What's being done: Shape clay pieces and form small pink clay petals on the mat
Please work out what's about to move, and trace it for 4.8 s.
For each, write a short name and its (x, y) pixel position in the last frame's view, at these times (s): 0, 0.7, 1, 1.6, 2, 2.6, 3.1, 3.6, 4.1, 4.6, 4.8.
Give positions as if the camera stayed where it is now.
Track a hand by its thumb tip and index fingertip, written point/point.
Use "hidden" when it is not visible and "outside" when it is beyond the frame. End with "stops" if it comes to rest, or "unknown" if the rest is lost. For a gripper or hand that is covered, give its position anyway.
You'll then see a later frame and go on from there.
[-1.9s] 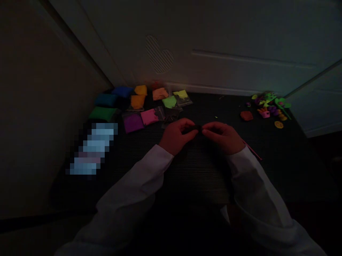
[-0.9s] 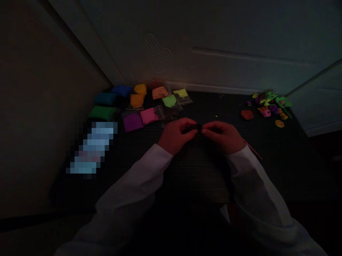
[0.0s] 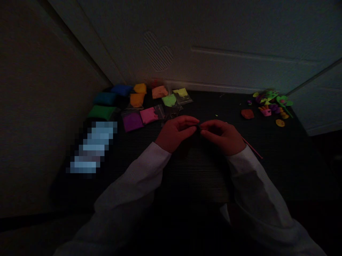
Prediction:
dark clay piece: (198, 128) (199, 131) (198, 132) (197, 135) (198, 132) stops
left hand: (197, 129)/(199, 122) (196, 134)/(199, 123) (194, 134)/(195, 125) (195, 137)/(199, 130) (197, 137)/(199, 126) (198, 137)/(198, 132) (197, 137)/(198, 134) (199, 139)/(198, 139) (199, 140)/(197, 136) (198, 138)/(197, 134) (197, 137)/(197, 133)
right hand: (202, 134)/(200, 127) (202, 135)/(201, 131) (201, 144)/(201, 127) (204, 140)/(200, 133) (204, 139)/(201, 133) (205, 134)/(204, 132) (206, 134)/(204, 131) (204, 135)/(203, 134) (203, 136)/(202, 135) (201, 138)/(201, 135) (201, 137)/(201, 134)

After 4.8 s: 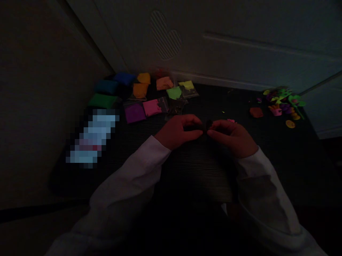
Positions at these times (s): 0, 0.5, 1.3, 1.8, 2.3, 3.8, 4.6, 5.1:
right hand: (207, 134)/(208, 130) (208, 131)/(209, 128) (208, 131)/(209, 128) (208, 131)/(208, 128) (208, 131)/(209, 127) (209, 129)/(213, 125) (207, 130)/(209, 126) (205, 129)/(207, 125)

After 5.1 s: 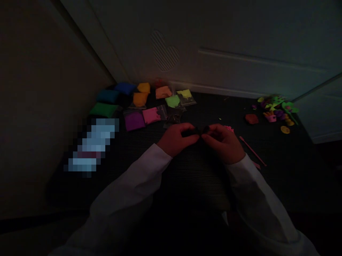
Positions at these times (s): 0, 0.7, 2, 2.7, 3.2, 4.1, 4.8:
dark clay piece: (200, 132) (203, 130) (204, 130) (203, 129) (204, 129) stops
left hand: (198, 137)/(198, 136) (200, 134)/(199, 133) (202, 136)/(200, 133) (200, 138)/(198, 129) (201, 132)/(198, 128) (201, 133)/(199, 128) (203, 136)/(202, 132)
right hand: (202, 137)/(205, 132) (206, 135)/(210, 129) (205, 135)/(209, 130) (208, 135)/(211, 126) (207, 133)/(210, 126) (209, 132)/(212, 125) (207, 133)/(210, 126)

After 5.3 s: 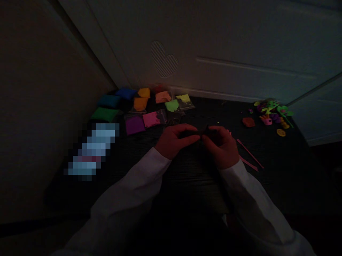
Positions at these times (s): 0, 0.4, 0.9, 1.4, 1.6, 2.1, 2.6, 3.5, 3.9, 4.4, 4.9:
dark clay piece: (202, 133) (202, 134) (202, 134) (202, 134) (201, 135) (200, 135) (199, 134) (200, 131) (197, 134) (197, 139) (197, 141)
left hand: (199, 138)/(198, 132) (199, 138)/(198, 132) (198, 138)/(198, 132) (198, 138)/(196, 132) (197, 137)/(197, 133) (197, 135)/(195, 132) (195, 133)/(195, 131) (196, 137)/(195, 132) (186, 134)/(194, 130) (187, 135)/(196, 131) (192, 136)/(199, 132)
right hand: (203, 138)/(205, 131) (203, 139)/(203, 131) (202, 140)/(203, 132) (200, 141)/(202, 132) (200, 141)/(203, 133) (201, 141)/(203, 133) (202, 141)/(203, 134) (206, 140)/(205, 128) (209, 148)/(212, 128) (211, 147)/(204, 134) (208, 148)/(204, 133)

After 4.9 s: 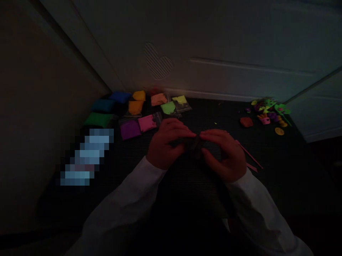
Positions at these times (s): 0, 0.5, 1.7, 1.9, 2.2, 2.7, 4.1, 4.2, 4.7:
dark clay piece: (194, 146) (196, 147) (199, 137) stops
left hand: (188, 140)/(196, 136) (191, 146)/(198, 140) (198, 147)/(195, 133) (198, 147)/(196, 140) (197, 144)/(194, 142) (197, 144)/(194, 138) (196, 140)/(194, 140) stops
right hand: (205, 152)/(200, 137) (204, 151)/(202, 140) (202, 145)/(209, 134) (203, 144)/(209, 133) (202, 143)/(206, 134) stops

